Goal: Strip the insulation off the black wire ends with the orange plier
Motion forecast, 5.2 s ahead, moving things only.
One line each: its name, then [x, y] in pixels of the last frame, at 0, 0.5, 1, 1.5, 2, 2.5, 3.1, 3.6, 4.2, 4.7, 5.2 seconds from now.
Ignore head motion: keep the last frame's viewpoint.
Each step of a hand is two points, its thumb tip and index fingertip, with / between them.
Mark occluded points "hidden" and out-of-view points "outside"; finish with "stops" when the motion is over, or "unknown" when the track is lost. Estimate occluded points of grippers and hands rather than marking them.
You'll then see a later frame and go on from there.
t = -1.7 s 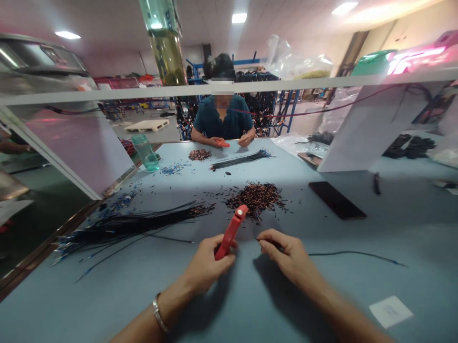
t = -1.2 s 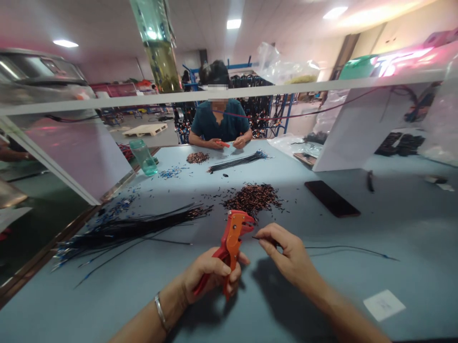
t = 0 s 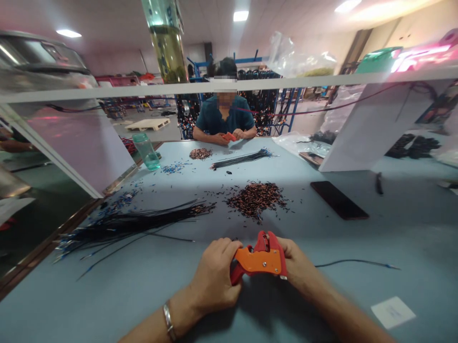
orange and red wire-stripping plier: [250, 261] [250, 260] [239, 251] [239, 251] [239, 252] [240, 250] [242, 253] stops
single black wire with blue tip: [331, 263] [338, 261] [343, 254] [340, 251] [338, 250] [339, 249] [336, 248] [336, 246] [335, 245] [334, 245] [332, 245]
left hand: [235, 276]/[245, 252] [235, 275]/[245, 250] [231, 289]/[258, 267] [228, 287]/[258, 264] [237, 290]/[257, 264] [241, 274]/[255, 248] [250, 287]/[257, 258] [252, 291]/[256, 269] [254, 288]/[249, 274] [255, 286]/[248, 275] [256, 283]/[246, 279]
right hand: [253, 259]/[261, 264] [268, 234]/[267, 240] [277, 233]/[273, 237] [274, 236]/[268, 238] [275, 238]/[266, 239] [278, 236]/[269, 234] [276, 237]/[268, 238] [278, 238]/[269, 241] [279, 239]/[269, 242] stops

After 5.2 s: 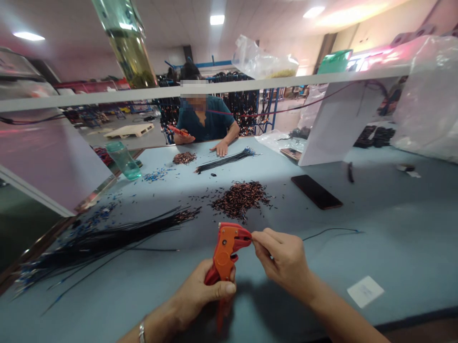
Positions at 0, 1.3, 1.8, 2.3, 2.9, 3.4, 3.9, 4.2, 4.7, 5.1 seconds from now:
orange and red wire-stripping plier: [225, 260] [214, 248] [230, 264] [236, 270] [236, 269] [234, 267] [236, 266] [235, 266] [235, 264] [231, 250]
single black wire with blue tip: [306, 239] [303, 240] [295, 253] [292, 254] stops
left hand: [238, 288]/[230, 285] [226, 270]/[229, 258] [225, 272]/[229, 258] [226, 274]/[232, 259] [225, 271]/[232, 258] [225, 271]/[231, 258] [221, 267]/[228, 262] [220, 267]/[228, 262] [224, 265]/[225, 266] [221, 260]/[221, 259]
right hand: [259, 239]/[251, 247] [256, 235]/[251, 234] [241, 246]/[246, 254] [237, 262]/[243, 261] [234, 264]/[240, 270] [235, 266]/[241, 271] [231, 265]/[240, 271] [231, 266]/[243, 272] [231, 270]/[242, 272] [239, 253]/[243, 261]

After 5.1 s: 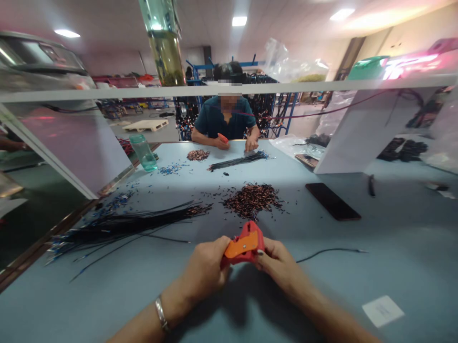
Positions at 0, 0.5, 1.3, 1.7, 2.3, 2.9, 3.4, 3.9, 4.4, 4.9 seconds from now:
orange and red wire-stripping plier: [241, 248] [229, 248] [236, 253] [236, 254] [237, 255] [237, 256] [237, 257] [228, 245] [218, 236] [245, 265]
single black wire with blue tip: [306, 259] [315, 244] [315, 246] [315, 245] [314, 245] [315, 245] [315, 249] [315, 247] [312, 251] [308, 258]
left hand: [231, 256]/[231, 255] [235, 271]/[241, 262] [241, 284]/[246, 273] [243, 287]/[245, 276] [243, 287]/[244, 277] [247, 283]/[240, 280] [250, 285]/[238, 283] [239, 260]/[232, 262] [233, 255]/[230, 248] [230, 266]/[241, 253]
right hand: [250, 251]/[253, 259] [265, 235]/[258, 237] [266, 237]/[263, 242] [266, 239]/[260, 243] [268, 241]/[262, 245] [269, 241]/[263, 247] [269, 241]/[262, 245] [269, 236]/[263, 240] [260, 239]/[258, 244] [249, 257]/[256, 260]

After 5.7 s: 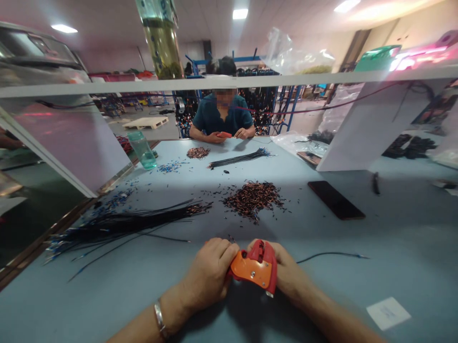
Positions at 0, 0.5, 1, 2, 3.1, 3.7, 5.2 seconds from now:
orange and red wire-stripping plier: [247, 269] [245, 267] [246, 263] [205, 222] [218, 233] [206, 224] [203, 222]
single black wire with blue tip: [306, 259] [308, 261] [308, 260] [318, 249] [306, 259] [333, 253] [324, 251]
left hand: [232, 266]/[240, 258] [227, 266]/[235, 265] [228, 267]/[233, 272] [222, 239]/[219, 230] [230, 257]/[230, 239] [218, 239]/[218, 228] [216, 236]/[214, 226]
right hand: [246, 264]/[255, 266] [248, 266]/[252, 265] [249, 266]/[252, 269] [266, 251]/[262, 260] [256, 255]/[252, 259] [282, 243]/[284, 254] [277, 233]/[277, 243]

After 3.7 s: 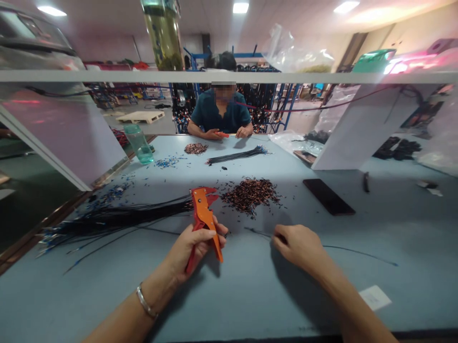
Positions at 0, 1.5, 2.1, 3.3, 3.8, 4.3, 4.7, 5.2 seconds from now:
orange and red wire-stripping plier: [205, 217] [202, 216] [204, 216] [201, 217] [198, 216] [203, 219] [211, 224] [210, 224]
single black wire with blue tip: [324, 246] [317, 243] [335, 254] [288, 241] [281, 235] [322, 251] [301, 248] [297, 238]
left hand: [217, 232]/[216, 222] [214, 229]/[213, 220] [216, 230]/[214, 221] [214, 229]/[212, 220] [211, 228]/[209, 218] [215, 231]/[214, 222] [221, 242]/[223, 228] [222, 241]/[224, 228]
right hand: [277, 237]/[279, 247] [272, 227]/[273, 237] [281, 222]/[281, 231] [249, 232]/[250, 239] [243, 223]/[244, 228] [255, 214]/[255, 222] [252, 238]/[250, 247] [254, 240]/[251, 248]

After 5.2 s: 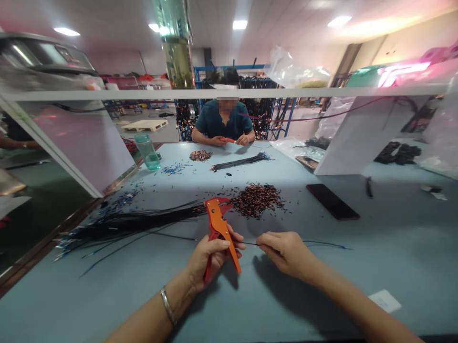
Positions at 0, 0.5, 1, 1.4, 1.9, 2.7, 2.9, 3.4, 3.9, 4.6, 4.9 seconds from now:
orange and red wire-stripping plier: [220, 228] [223, 229] [239, 246] [242, 248] [240, 246] [241, 249] [242, 249] [240, 250] [241, 251] [241, 252] [240, 248]
single black wire with blue tip: [304, 241] [300, 247] [318, 243] [316, 242] [319, 242] [317, 241] [318, 242] [317, 242] stops
left hand: [231, 243]/[232, 232] [234, 248]/[235, 236] [244, 269]/[251, 260] [245, 277]/[253, 267] [245, 273]/[251, 262] [248, 277]/[254, 266] [248, 277]/[253, 267] [251, 278]/[248, 270] [253, 275]/[245, 278] [257, 276]/[242, 281] [252, 270]/[240, 272]
right hand: [262, 244]/[259, 252] [251, 248]/[251, 258] [270, 230]/[269, 237] [270, 233]/[267, 238] [272, 232]/[269, 236] [271, 235]/[267, 239] [271, 234]/[267, 239] [272, 236]/[268, 243] [272, 236]/[268, 243] [275, 238]/[268, 244] [272, 236]/[266, 240]

